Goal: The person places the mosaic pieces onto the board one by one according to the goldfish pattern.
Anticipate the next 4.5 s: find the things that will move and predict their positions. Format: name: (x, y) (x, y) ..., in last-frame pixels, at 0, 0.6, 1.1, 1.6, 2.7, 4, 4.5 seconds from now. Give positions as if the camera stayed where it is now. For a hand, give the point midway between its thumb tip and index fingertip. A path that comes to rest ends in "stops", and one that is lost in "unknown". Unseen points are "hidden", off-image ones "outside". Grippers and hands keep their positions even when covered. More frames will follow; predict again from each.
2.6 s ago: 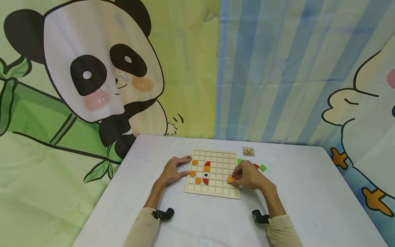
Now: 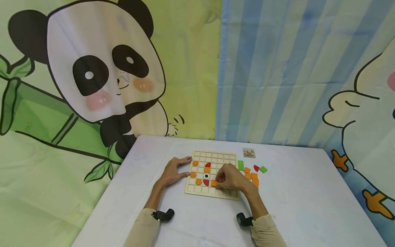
right hand: (214, 186) (213, 186) (212, 186) (212, 186) (231, 184) (257, 190) (254, 190)

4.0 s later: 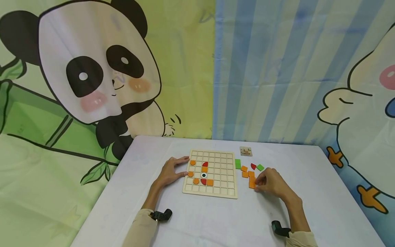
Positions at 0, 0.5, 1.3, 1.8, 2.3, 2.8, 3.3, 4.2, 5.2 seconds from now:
orange square tile: (252, 185) (251, 185) (250, 185) (248, 186) (245, 185) (245, 184) (241, 184) (231, 179) (224, 178)
right hand: (254, 188) (251, 188) (251, 189) (250, 188) (247, 187) (247, 187) (243, 186) (233, 182) (224, 181)

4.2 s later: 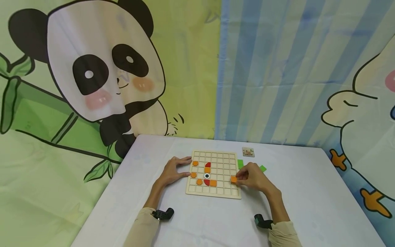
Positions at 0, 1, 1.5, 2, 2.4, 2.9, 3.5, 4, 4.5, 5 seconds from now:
orange square tile: (234, 179) (227, 178) (224, 178) (221, 177) (219, 177) (216, 176) stops
right hand: (235, 182) (227, 181) (224, 180) (221, 179) (219, 179) (216, 178) (215, 178) (214, 178) (214, 177) (217, 176)

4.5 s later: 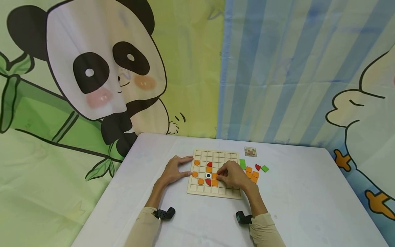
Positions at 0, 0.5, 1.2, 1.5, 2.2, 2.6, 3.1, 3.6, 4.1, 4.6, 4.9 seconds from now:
orange square tile: (254, 179) (254, 179) hidden hidden (253, 179) (254, 180) (255, 182) (254, 182) (251, 181) (248, 180) (244, 179)
right hand: (215, 177) (219, 176) (235, 176) (243, 178) (254, 182) (255, 182) (255, 184) (254, 185) (252, 183) (248, 181) (244, 181)

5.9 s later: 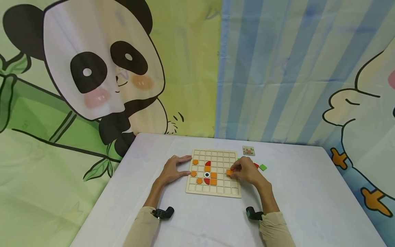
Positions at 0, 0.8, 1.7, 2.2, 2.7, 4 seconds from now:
orange square tile: (230, 172) (222, 171) (217, 169) stops
right hand: (229, 174) (221, 172) (216, 171) (215, 170) (215, 170) (228, 169)

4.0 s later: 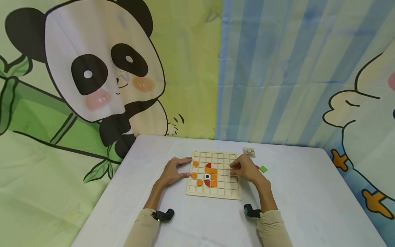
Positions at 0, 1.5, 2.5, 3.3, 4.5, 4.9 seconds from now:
orange square tile: hidden (254, 174) (253, 175) (254, 176) (242, 178) (236, 180)
right hand: (229, 171) (255, 175) (255, 178) (255, 179) (243, 180) (238, 183)

